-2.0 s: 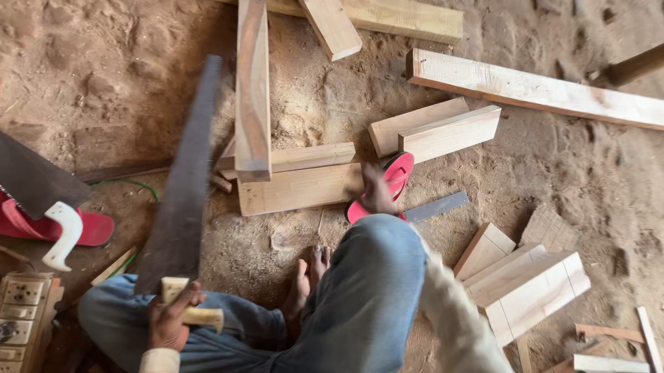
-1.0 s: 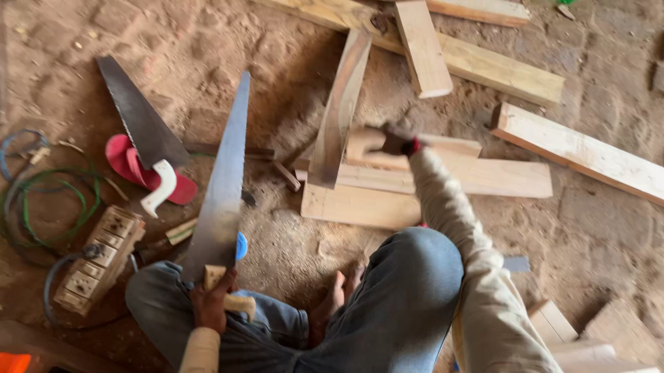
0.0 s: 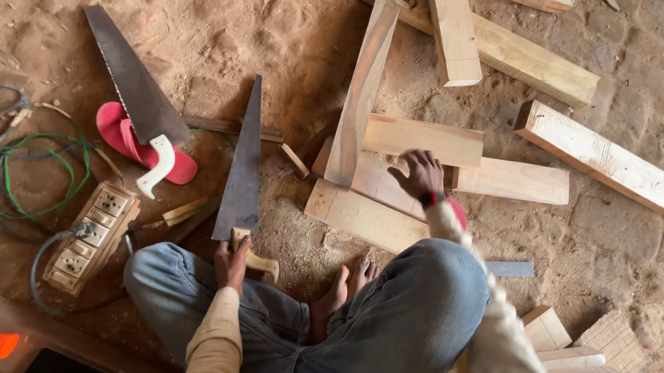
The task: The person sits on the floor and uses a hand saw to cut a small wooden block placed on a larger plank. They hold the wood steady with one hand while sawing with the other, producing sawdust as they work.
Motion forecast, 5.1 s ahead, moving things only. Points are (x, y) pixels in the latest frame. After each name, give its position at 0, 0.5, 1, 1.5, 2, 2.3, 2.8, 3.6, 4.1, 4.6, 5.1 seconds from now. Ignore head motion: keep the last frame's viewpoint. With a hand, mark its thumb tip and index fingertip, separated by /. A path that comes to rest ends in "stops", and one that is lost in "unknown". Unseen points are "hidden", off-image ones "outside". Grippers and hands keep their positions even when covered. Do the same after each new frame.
hand saw with wooden handle: (243, 181) (250, 181) (252, 161) stops
long dark-grained wooden beam: (361, 93) (361, 93) (362, 85) (366, 86) (372, 89) (355, 85) (356, 91) (354, 109) (339, 97) (345, 100) (353, 103)
pinkish marked wooden board: (376, 178) (365, 203) stops
pale wooden block with pencil lines: (365, 217) (365, 217) (371, 223) (380, 163) (385, 170) (385, 171) (373, 169) (362, 179) (403, 178) (511, 237) (567, 254)
left hand: (248, 238)/(244, 234) (258, 236)/(218, 231) (352, 178)/(334, 141) (357, 182)/(332, 141) (366, 191)/(348, 153) (325, 173)/(309, 127) (333, 177)/(318, 133) (338, 191)/(322, 155) (321, 163)/(302, 121) (313, 177)/(302, 140) (318, 181)/(306, 145)
right hand: (384, 169)/(398, 157) (355, 239)/(361, 193) (346, 237)/(350, 192) (353, 199)/(372, 139) (390, 218)/(394, 160) (379, 210)/(383, 157) (356, 202)/(352, 143) (384, 225)/(383, 177) (450, 242)/(453, 188) (506, 331)/(513, 303) (528, 362)/(553, 368)

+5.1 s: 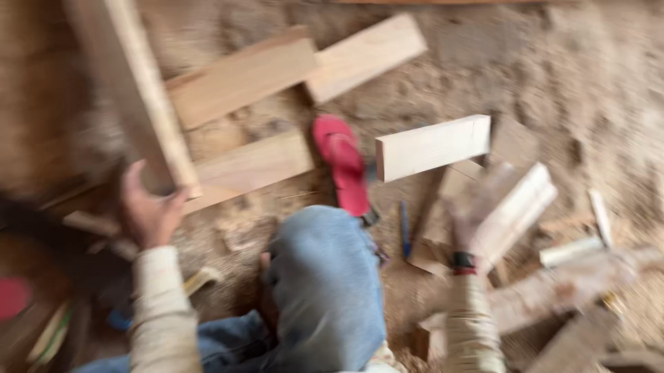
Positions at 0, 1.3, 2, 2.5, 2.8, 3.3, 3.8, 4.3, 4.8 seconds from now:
long dark-grained wooden beam: (133, 88) (128, 75) (123, 80) stops
pale wooden block with pencil lines: (433, 147) (433, 147) (433, 147) (433, 147) (433, 147) (433, 147) (433, 147) (433, 147) (418, 137)
yellowish marked wooden block: (511, 218) (244, 144) (227, 154) stops
pair of pale wooden blocks: (488, 197) (488, 197) (483, 214) (430, 114) outside outside hidden hidden hidden
pale marked wooden block: (446, 212) (446, 212) (446, 212) (446, 212) (446, 212) (446, 212) (441, 218) outside outside
left hand: (187, 184)/(141, 157) (212, 172)/(162, 145) (183, 257)/(142, 251) (221, 254)/(185, 238) (228, 264)/(193, 245) (232, 254)/(203, 238) (220, 261)/(189, 245) (214, 266)/(182, 251) (195, 257)/(163, 251)
right hand: (462, 202)/(481, 191) (290, 152)/(290, 97) (484, 213)/(486, 215) (430, 130)/(440, 122) outside (476, 182)/(519, 173) (426, 210)/(467, 205) outside (402, 152)/(396, 103)

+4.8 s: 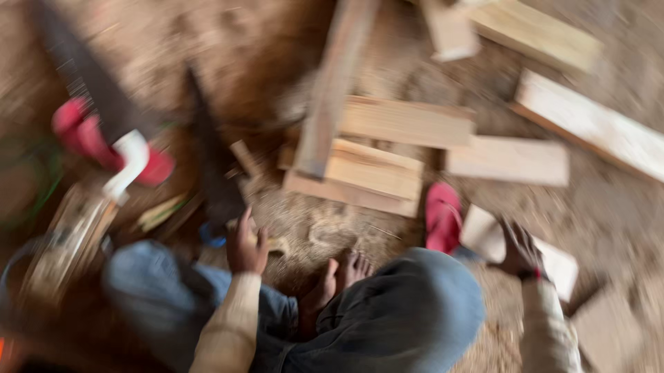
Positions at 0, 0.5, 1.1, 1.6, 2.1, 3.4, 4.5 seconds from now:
hand saw with wooden handle: (216, 166) (216, 166) (199, 162) (292, 165) (329, 159) (321, 172) (330, 152)
pale wooden block with pencil lines: (519, 252) (472, 202) (379, 153) (385, 156) stops
pale marked wooden block: (536, 57) outside outside outside hidden hidden hidden
left hand: (264, 228)/(247, 208) (256, 222)/(215, 206) (221, 220)/(180, 216) (279, 223)/(278, 214) (318, 200)/(318, 182) (299, 238)/(297, 239) (314, 203)/(314, 196)
right hand: (481, 258)/(501, 213) (454, 203)/(488, 156) (348, 162)/(367, 105) (344, 163)/(361, 106) (346, 166)/(358, 107) (343, 169)/(354, 113) (341, 168)/(354, 111)

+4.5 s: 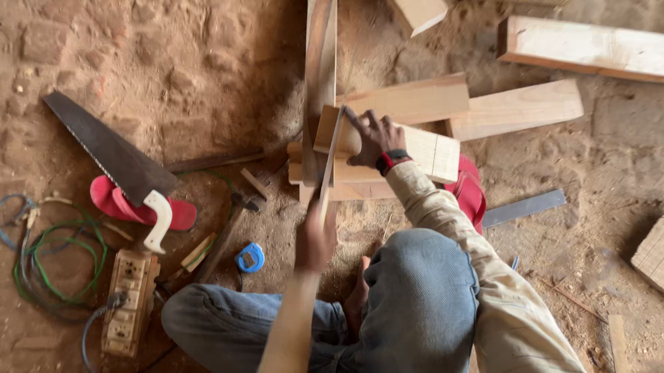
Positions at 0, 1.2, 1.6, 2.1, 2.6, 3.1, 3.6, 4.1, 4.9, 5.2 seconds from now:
hand saw with wooden handle: (332, 155) (340, 120) (320, 197) (335, 140) (346, 96) (321, 188) (321, 186) (345, 107) (333, 152) (326, 171)
left hand: (333, 207)/(332, 200) (341, 156)/(334, 165) (305, 287)/(294, 264) (330, 203)/(325, 188) (342, 154)/(337, 160) (313, 260)/(302, 237) (314, 263)/(314, 262) (338, 170)/(333, 166) (325, 225)/(317, 209) (322, 236)/(317, 229)

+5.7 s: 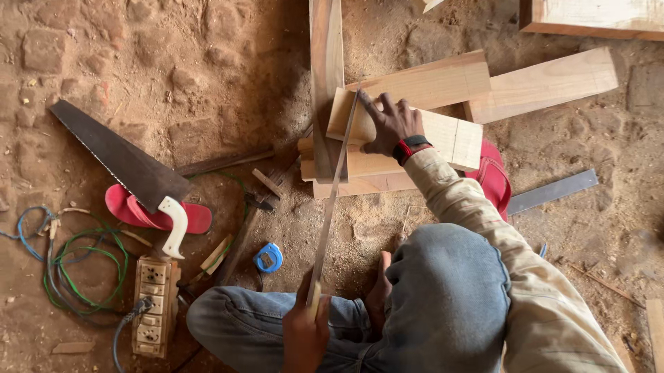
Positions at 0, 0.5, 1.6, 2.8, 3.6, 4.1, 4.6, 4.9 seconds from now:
hand saw with wooden handle: (333, 197) (346, 131) (352, 105) (336, 173) (339, 183) (344, 181) (328, 177) (331, 187)
pale wooden block with pencil lines: (406, 131) (405, 130) (404, 131) (406, 132) (416, 106) (417, 112) (395, 113) (404, 119)
left hand: (325, 286)/(314, 263) (342, 208)/(339, 199) (349, 175)/(345, 174) (327, 251)/(319, 229) (333, 244)/(322, 218) (336, 255)/(326, 227) (327, 278)/(316, 249) (330, 277)/(315, 251)
right hand: (363, 154)/(361, 93) (365, 152)/(362, 91) (362, 153)/(368, 89) (364, 155)/(369, 91) (409, 143)/(407, 96) (379, 130)/(392, 68) (368, 129)/(362, 76) (379, 132)/(372, 84)

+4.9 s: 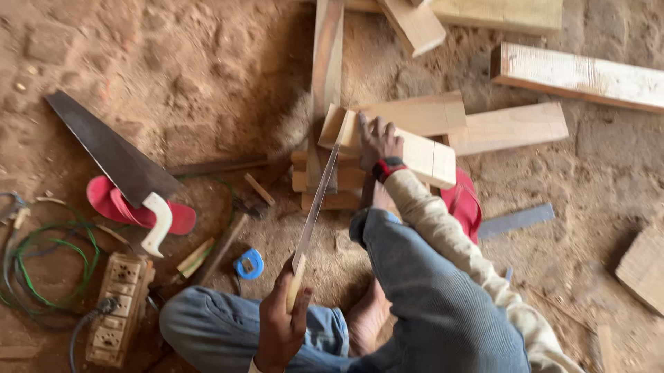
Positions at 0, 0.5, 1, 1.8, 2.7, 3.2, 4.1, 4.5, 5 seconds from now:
hand saw with wooden handle: (320, 197) (348, 132) (329, 199) (341, 155) (360, 113) (361, 102) (349, 137) (344, 160) (334, 194)
pale wooden block with pencil lines: (389, 147) (392, 147) (389, 146) (390, 145) (405, 138) (404, 139) (396, 142) stops
left hand: (311, 285)/(298, 258) (348, 181)/(339, 160) (322, 291)/(313, 262) (339, 217)/(330, 195) (357, 172)/(348, 148) (361, 169)/(352, 146) (345, 201)/(336, 177) (338, 221)/(330, 198) (321, 296)/(309, 267)
right hand: (366, 156)/(362, 112) (365, 158)/(365, 112) (365, 153)/(363, 112) (365, 151)/(364, 109) (374, 144)/(374, 100) (374, 153)/(376, 100) (369, 153)/(371, 102) (372, 149)/(371, 105) (373, 137)/(370, 106)

